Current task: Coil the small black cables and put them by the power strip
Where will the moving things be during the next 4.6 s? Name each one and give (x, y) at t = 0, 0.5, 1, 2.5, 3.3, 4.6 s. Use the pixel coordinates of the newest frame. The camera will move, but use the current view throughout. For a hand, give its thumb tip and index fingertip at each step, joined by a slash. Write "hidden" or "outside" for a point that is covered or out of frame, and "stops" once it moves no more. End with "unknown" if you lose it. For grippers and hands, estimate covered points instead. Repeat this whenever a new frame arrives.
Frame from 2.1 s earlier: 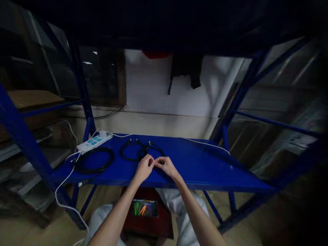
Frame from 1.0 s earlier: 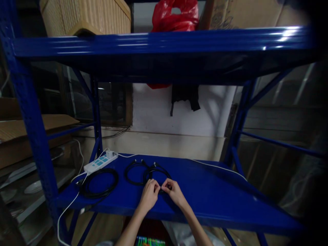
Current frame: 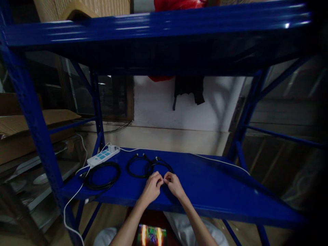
right hand: (165, 179)/(165, 179) (160, 178)/(161, 179) (158, 181)/(158, 183) stops

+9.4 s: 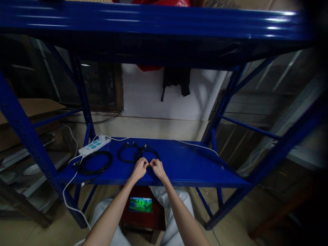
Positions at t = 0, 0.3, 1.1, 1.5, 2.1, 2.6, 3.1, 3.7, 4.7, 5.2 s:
small coiled black cable: (148, 159) (147, 158) (149, 159) (150, 162) (144, 150) (100, 152) (88, 142) (97, 159) stops
small coiled black cable: (130, 153) (130, 153) (130, 153) (130, 153) (130, 153) (130, 153) (130, 153) (128, 152) (147, 158) (147, 161)
left hand: (147, 163)/(148, 165) (147, 163)/(148, 165) (146, 167)/(147, 165) (150, 171)/(149, 172) (146, 156)/(144, 159) (107, 157)/(106, 160) (96, 152)/(95, 153) (108, 164)/(108, 162) (146, 164)/(146, 165) (151, 170)/(148, 170)
right hand: (151, 163)/(151, 166) (152, 163)/(150, 166) (159, 155)/(159, 154) (162, 152)/(160, 155) (164, 152)/(162, 155) (156, 151)/(154, 150) (153, 150)/(151, 149) (135, 163)/(131, 156) (177, 156)/(176, 154) (177, 157)/(176, 159)

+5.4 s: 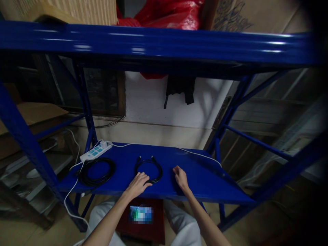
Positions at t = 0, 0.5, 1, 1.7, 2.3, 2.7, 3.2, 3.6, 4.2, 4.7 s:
left hand: (152, 184)/(149, 183) (150, 184)/(148, 185) (146, 179)/(147, 180) (146, 178)/(146, 179) (153, 180)/(150, 180) (152, 178)/(150, 181) (149, 176)/(149, 178) (149, 180)/(150, 180) stops
right hand: (175, 170)/(174, 172) (155, 178)/(153, 180) (152, 186)/(150, 179) (150, 178)/(149, 175) (150, 179)/(153, 178) (153, 176)/(153, 175) (150, 180)/(150, 177) (150, 181)/(150, 178) (151, 179)/(151, 178) (151, 178)/(151, 178)

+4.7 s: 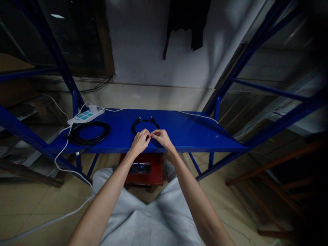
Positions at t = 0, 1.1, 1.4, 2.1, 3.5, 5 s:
left hand: (150, 137)/(151, 138) (147, 135)/(149, 136) (143, 131)/(145, 132) (147, 135)/(149, 134) (148, 135)/(149, 136) (150, 136)/(151, 136)

